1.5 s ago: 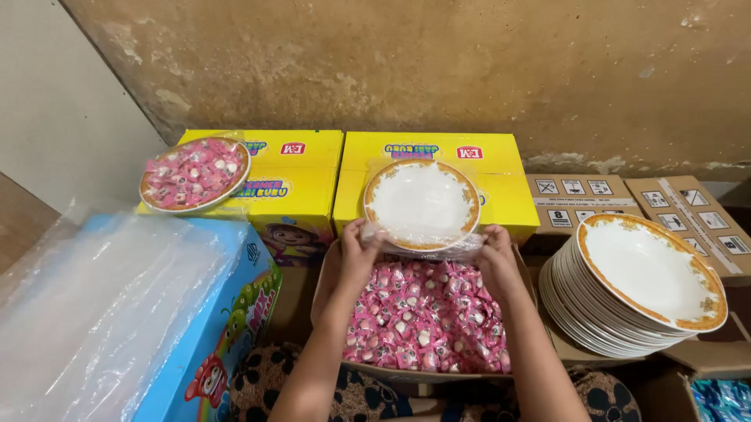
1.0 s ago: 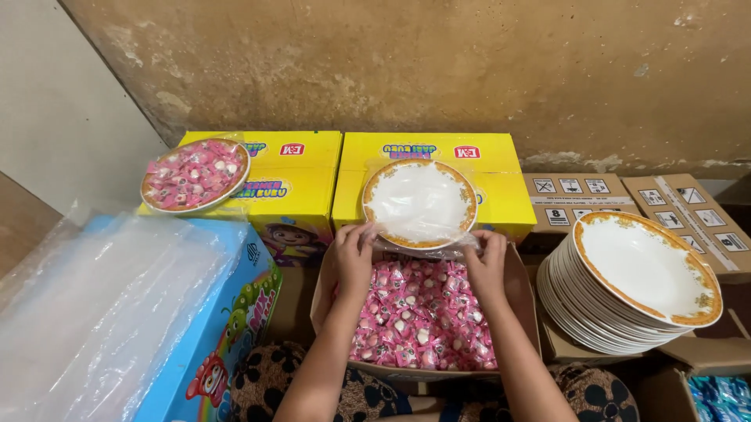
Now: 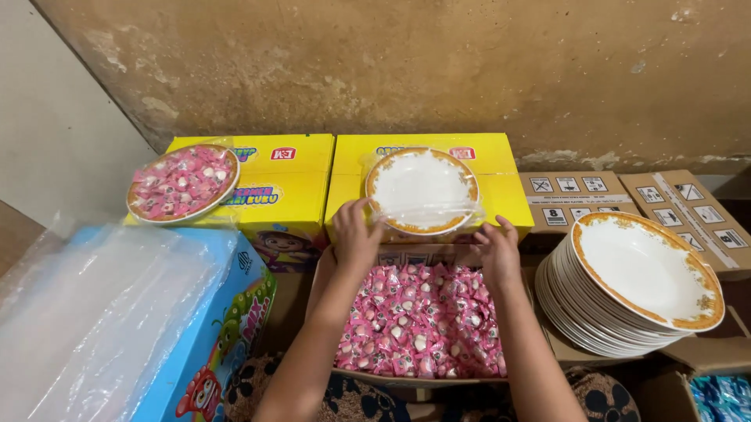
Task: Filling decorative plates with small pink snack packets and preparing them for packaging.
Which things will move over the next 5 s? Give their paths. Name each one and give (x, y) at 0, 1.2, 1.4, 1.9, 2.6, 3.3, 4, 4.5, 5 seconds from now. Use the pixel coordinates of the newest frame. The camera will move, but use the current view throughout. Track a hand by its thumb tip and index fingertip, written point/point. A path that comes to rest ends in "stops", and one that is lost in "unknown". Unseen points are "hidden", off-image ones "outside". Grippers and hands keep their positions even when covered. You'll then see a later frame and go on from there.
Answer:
handful of pink snack packets: hidden hidden (443, 305) (445, 300) (420, 215) (415, 206) hidden hidden hidden
left hand: (386, 222)/(370, 199) (393, 335)/(396, 329) (394, 312)/(391, 305) (385, 303)/(385, 296) (387, 313)/(382, 299) (386, 310)/(376, 291) (395, 318)/(396, 294) (397, 317)/(397, 294) (397, 315)/(391, 289)
right hand: (486, 226)/(498, 216) (433, 318)/(428, 307) (444, 306)/(443, 287) (454, 292)/(451, 282) (434, 238)/(432, 226) (432, 324)/(425, 314) (419, 223)/(423, 202) (416, 339)/(411, 306) (446, 305)/(444, 291)

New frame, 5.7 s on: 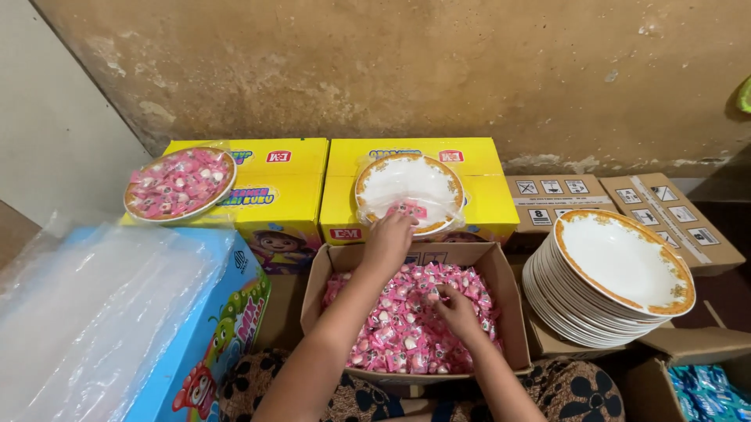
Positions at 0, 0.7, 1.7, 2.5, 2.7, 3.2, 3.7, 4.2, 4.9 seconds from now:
handful of pink snack packets: (401, 212) (400, 192) hidden hidden hidden hidden hidden hidden hidden
handful of pink snack packets: hidden (440, 296) (420, 218) (413, 211) (413, 211) hidden hidden hidden hidden
handful of pink snack packets: hidden hidden (362, 296) (369, 297) (372, 296) (399, 228) (399, 214) hidden hidden
left hand: (414, 231)/(418, 226) (403, 306)/(404, 286) (374, 296)/(369, 287) (374, 305)/(375, 288) (378, 301)/(378, 287) (406, 243)/(404, 227) (406, 319)/(405, 297) (391, 322)/(392, 303) (372, 302)/(367, 285)
right hand: (436, 303)/(434, 287) (439, 298)/(437, 283) (418, 230)/(412, 221) (416, 338)/(414, 322) (426, 322)/(426, 326) (436, 332)/(426, 330) (423, 327)/(417, 323) (433, 315)/(427, 305) (429, 332)/(420, 321)

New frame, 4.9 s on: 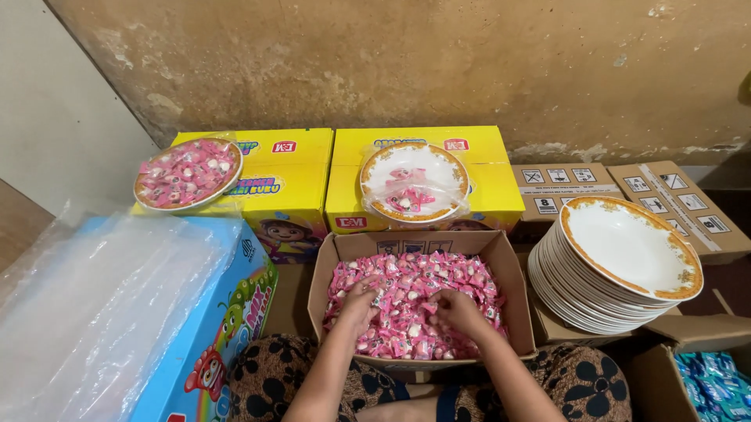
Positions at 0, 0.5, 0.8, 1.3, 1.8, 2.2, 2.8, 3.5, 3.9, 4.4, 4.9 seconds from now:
handful of pink snack packets: (431, 307) (427, 320) (423, 314) (425, 255) (410, 201) (426, 193) hidden hidden hidden hidden hidden
handful of pink snack packets: hidden hidden hidden hidden (372, 295) (360, 294) (360, 284) (406, 200) (408, 201) hidden hidden
left hand: (378, 291)/(373, 274) (374, 292)/(375, 278) (378, 294)/(379, 276) (375, 292)/(368, 274) (375, 292)/(367, 275) (363, 285)/(352, 275) (364, 290)/(364, 271) (414, 222)/(428, 209) (405, 327)/(405, 300) (380, 293)/(382, 282) (372, 296)/(373, 282)
right hand: (435, 320)/(426, 309) (420, 333)/(420, 332) (420, 327)/(415, 328) (429, 264)/(431, 260) (408, 221)/(404, 208) (413, 234)/(412, 230) (429, 316)/(424, 318) (435, 312)/(427, 303) (445, 305)/(430, 301) (453, 287)/(446, 276) (436, 272)/(424, 261)

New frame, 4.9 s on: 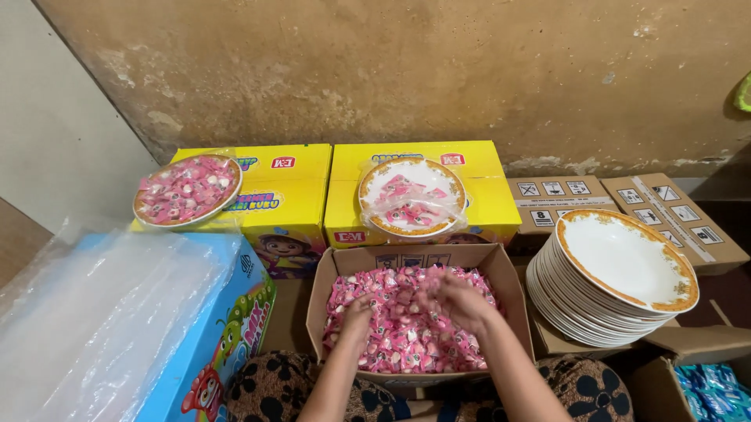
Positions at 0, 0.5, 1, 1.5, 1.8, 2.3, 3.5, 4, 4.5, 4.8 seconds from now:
handful of pink snack packets: (432, 291) (406, 320) (424, 299) (415, 208) (414, 210) (415, 212) hidden hidden hidden hidden
handful of pink snack packets: hidden hidden hidden hidden hidden (369, 305) (407, 207) (410, 214) hidden hidden
left hand: (372, 311)/(373, 296) (364, 307)/(363, 290) (364, 306)/(359, 290) (365, 307)/(363, 290) (366, 308)/(363, 292) (370, 304)/(369, 291) (412, 221)/(420, 204) (409, 333)/(410, 288) (398, 314)/(399, 296) (374, 288)/(377, 284)
right hand: (436, 286)/(425, 275) (398, 335)/(395, 327) (413, 328)/(418, 314) (426, 222)/(414, 203) (389, 233)/(399, 220) (432, 302)/(440, 297) (435, 331)/(430, 327) (433, 339)/(418, 329) (436, 322)/(433, 313) (449, 305)/(447, 292)

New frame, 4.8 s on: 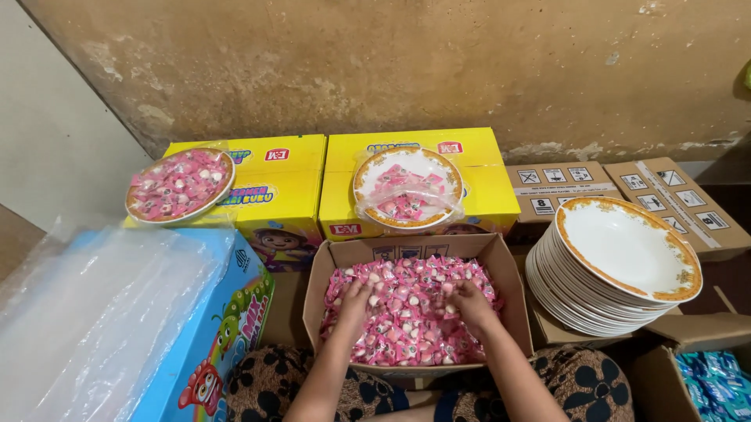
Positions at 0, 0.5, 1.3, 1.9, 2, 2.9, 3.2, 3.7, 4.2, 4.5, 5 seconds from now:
handful of pink snack packets: (453, 293) (434, 274) (403, 203) (405, 202) hidden hidden hidden hidden hidden hidden hidden
handful of pink snack packets: hidden hidden hidden hidden (368, 290) (388, 282) (403, 212) (403, 206) hidden hidden hidden
handful of pink snack packets: hidden hidden hidden hidden hidden hidden hidden hidden (444, 291) (439, 285) (409, 205)
left hand: (370, 281)/(373, 277) (371, 288)/(375, 288) (373, 289)/(379, 293) (373, 291)/(372, 288) (376, 297)/(369, 289) (398, 290)/(399, 270) (402, 219)/(401, 199) (402, 295)/(407, 282) (387, 302)/(394, 294) (360, 286)/(368, 279) (355, 292)/(357, 280)
right hand: (446, 296)/(444, 284) (432, 277)/(431, 261) (375, 234)/(387, 213) (400, 272)/(395, 260) (415, 302)/(416, 277) (434, 302)/(431, 297) (435, 299)/(433, 296) (443, 288)/(432, 291) (439, 296)/(436, 282) (438, 291)/(434, 276) (408, 217)/(400, 211)

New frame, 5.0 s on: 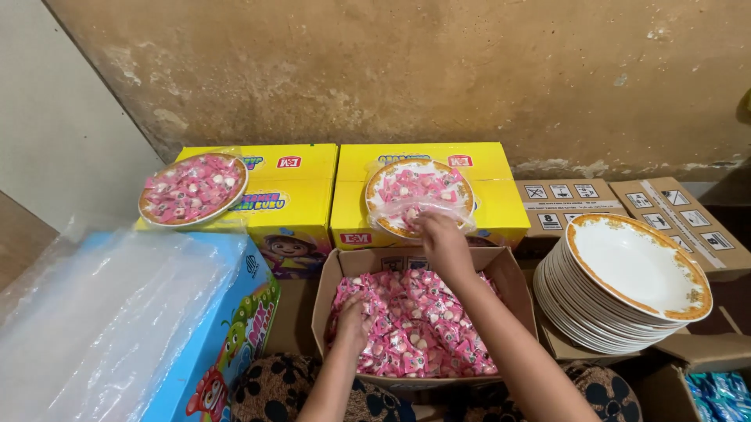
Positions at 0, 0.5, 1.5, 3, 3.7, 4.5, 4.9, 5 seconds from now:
handful of pink snack packets: hidden hidden hidden (441, 311) (453, 293) (424, 221) (422, 208) (423, 206)
left hand: (363, 303)/(364, 291) (365, 305)/(364, 291) (373, 307)/(366, 287) (400, 324)/(399, 305) (379, 303)/(371, 284) stops
right hand: (420, 231)/(412, 224) (404, 224)/(414, 238) (441, 326)/(428, 320) (444, 317)/(435, 315) (446, 295)/(448, 274) (398, 256)/(405, 229) (388, 233)/(405, 213) (387, 229)/(406, 212)

